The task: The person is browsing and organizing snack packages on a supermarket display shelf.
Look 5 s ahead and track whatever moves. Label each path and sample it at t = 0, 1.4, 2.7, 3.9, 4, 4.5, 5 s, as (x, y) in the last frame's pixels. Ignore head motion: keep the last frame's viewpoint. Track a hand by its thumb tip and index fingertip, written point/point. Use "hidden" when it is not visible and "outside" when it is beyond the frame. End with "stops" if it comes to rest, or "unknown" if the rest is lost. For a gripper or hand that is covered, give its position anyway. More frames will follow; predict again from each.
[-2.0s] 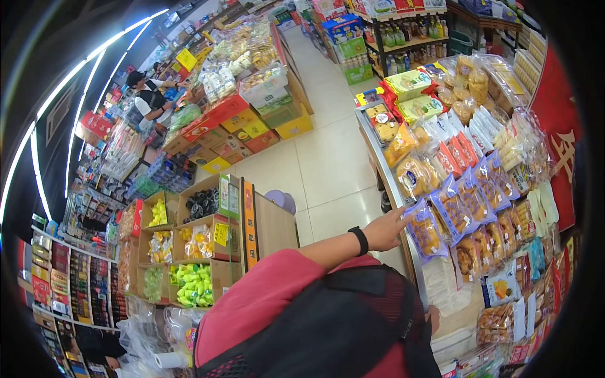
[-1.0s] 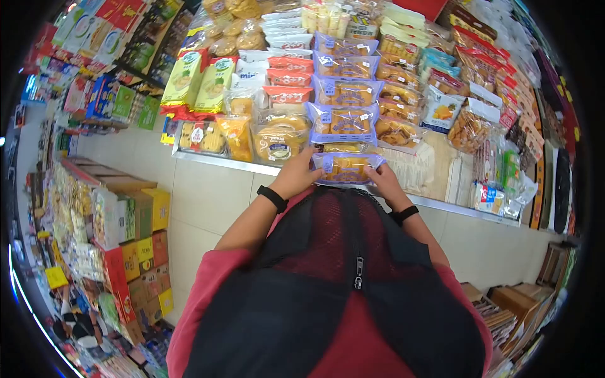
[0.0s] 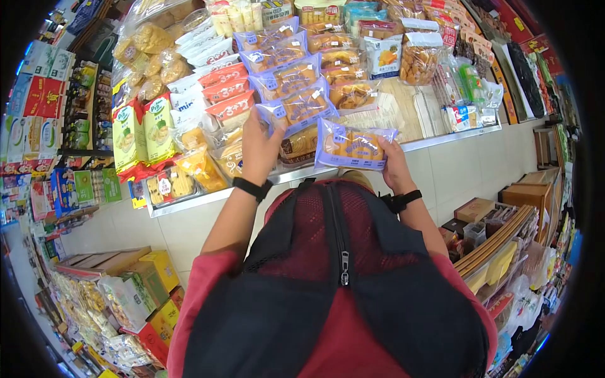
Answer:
purple bread package: (355, 146) (365, 147) (418, 116) (429, 114) (430, 115) (460, 113) (460, 113)
purple bread package: (298, 108) (296, 105) (296, 98) (342, 82) (344, 83) (362, 88) (373, 100)
left hand: (282, 127)/(258, 108) (275, 110)/(267, 102) (265, 110)/(262, 99) (324, 85)/(318, 75) (325, 86)/(319, 76) (343, 87)/(336, 77) (364, 96)/(355, 86)
right hand: (380, 140)/(373, 138) (388, 134)/(379, 138) (435, 104)/(432, 108) (401, 135)/(399, 118) (405, 136)/(402, 121) (418, 94)/(406, 88) (421, 89)/(406, 91)

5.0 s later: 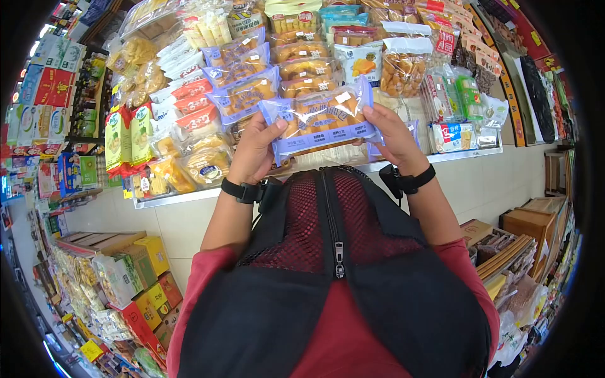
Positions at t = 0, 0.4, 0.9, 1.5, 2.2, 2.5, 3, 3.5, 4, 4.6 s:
purple bread package: (320, 118) (324, 117) (329, 115) (333, 116) (334, 119) (336, 119) (343, 120) (345, 122) (358, 119) (359, 122)
left hand: (285, 120)/(285, 106) (288, 119)/(290, 105) (286, 117)/(291, 107) (286, 120)/(290, 110) (286, 123)/(287, 115) (288, 126)/(292, 116) (298, 139)/(303, 123) (301, 146)/(305, 130) (323, 170)/(328, 156) (318, 178)/(326, 166)
right hand: (366, 106)/(352, 109) (371, 106)/(357, 102) (375, 105)/(361, 101) (378, 108)/(364, 101) (381, 111)/(368, 99) (384, 106)/(373, 95) (389, 101)/(378, 92) (390, 96)/(379, 87) (389, 80)/(377, 74) (387, 80)/(374, 76)

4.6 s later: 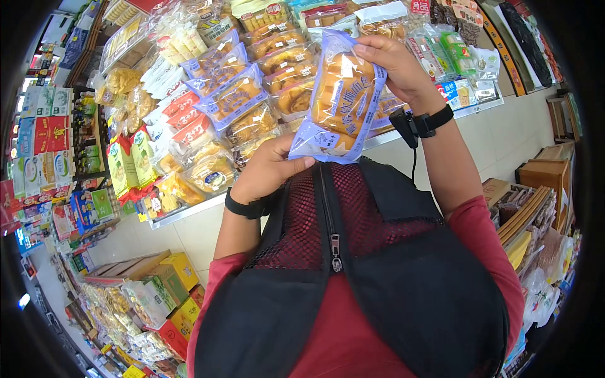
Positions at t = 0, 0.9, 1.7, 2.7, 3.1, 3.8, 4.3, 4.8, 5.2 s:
left hand: (312, 162)/(318, 149) (311, 164)/(316, 150) (310, 163)/(316, 151) (309, 160)/(316, 149) (308, 160)/(315, 147) (309, 158)/(315, 144) (308, 156)/(314, 143) (308, 157)/(315, 141) (307, 152)/(312, 137)

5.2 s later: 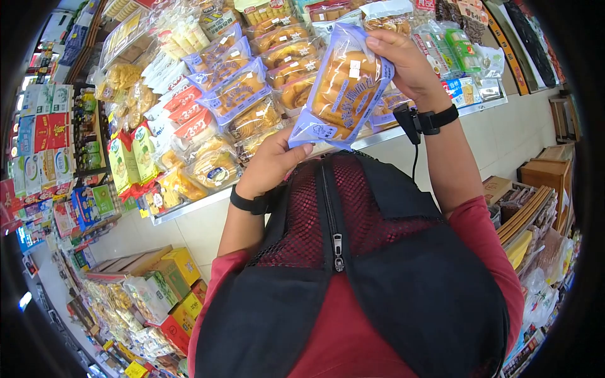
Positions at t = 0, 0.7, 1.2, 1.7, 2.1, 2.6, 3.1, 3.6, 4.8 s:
purple bread package: (345, 89) (382, 56) (397, 79) (389, 79) stops
purple bread package: (234, 91) (234, 91) (234, 91) (233, 90) (233, 91) (251, 108) (284, 119) (292, 111) (290, 117)
left hand: (313, 149)/(318, 133) (296, 132)/(300, 122) (226, 117)/(216, 110) (224, 103)/(212, 98) (223, 101)/(215, 99) (224, 122)/(224, 112) (252, 124)/(259, 116) (250, 119)/(259, 117) (254, 124)/(261, 126)
right hand: (370, 41)/(357, 41) (420, 42)/(412, 40) (427, 78)/(423, 76) (422, 79)/(419, 78) (426, 68)/(427, 61) (346, 82)/(337, 69) (326, 98)/(317, 86) (337, 91)/(329, 79) unknown

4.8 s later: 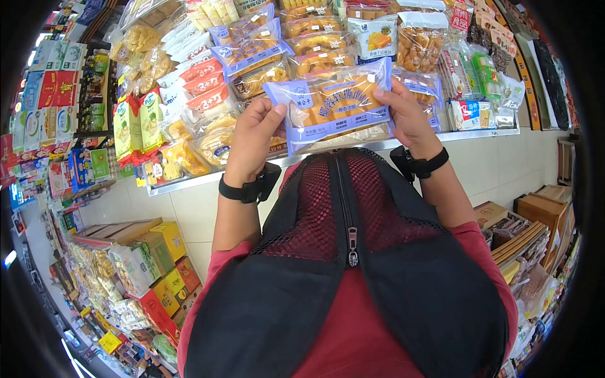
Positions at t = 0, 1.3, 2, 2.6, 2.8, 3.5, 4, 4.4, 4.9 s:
purple bread package: (332, 105) (340, 119) (339, 118) (342, 115) (342, 114) stops
left hand: (282, 106)/(288, 109) (287, 112)/(295, 117) (286, 110)/(296, 112) (288, 107)/(294, 115) (289, 105)/(298, 110) (288, 106)/(298, 109) (288, 106)/(299, 108) stops

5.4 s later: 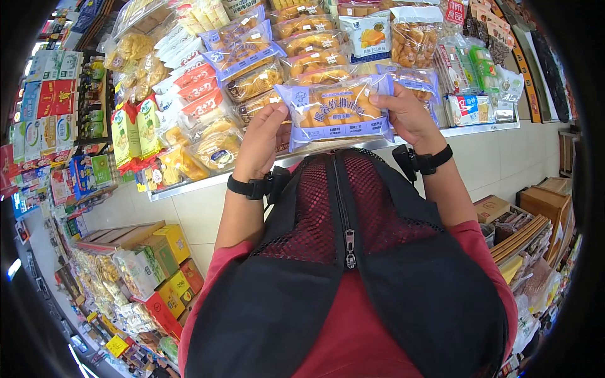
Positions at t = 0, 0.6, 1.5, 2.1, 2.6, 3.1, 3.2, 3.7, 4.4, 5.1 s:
purple bread package: (337, 111) (418, 71) (412, 65) stops
purple bread package: (242, 52) (242, 52) (242, 52) (249, 45) (243, 39) (316, 91) (320, 96) (319, 106) (293, 104) (351, 92)
left hand: (283, 107)/(293, 110) (310, 97)/(317, 98) (284, 93)/(272, 86) (246, 69)/(244, 32) (244, 75)/(232, 34) (291, 135)/(273, 77) (289, 130)/(264, 75) (269, 123)/(272, 100) (240, 113)/(247, 99) (244, 103)/(252, 97)
right hand: (372, 95)/(364, 83) (447, 71)/(440, 67) (445, 63)/(444, 60) (447, 106)/(445, 95) (385, 117)/(387, 102) (317, 111)/(317, 96) (323, 112)/(321, 96) (333, 119)/(328, 98) (324, 98)/(317, 89) (388, 100)/(381, 93)

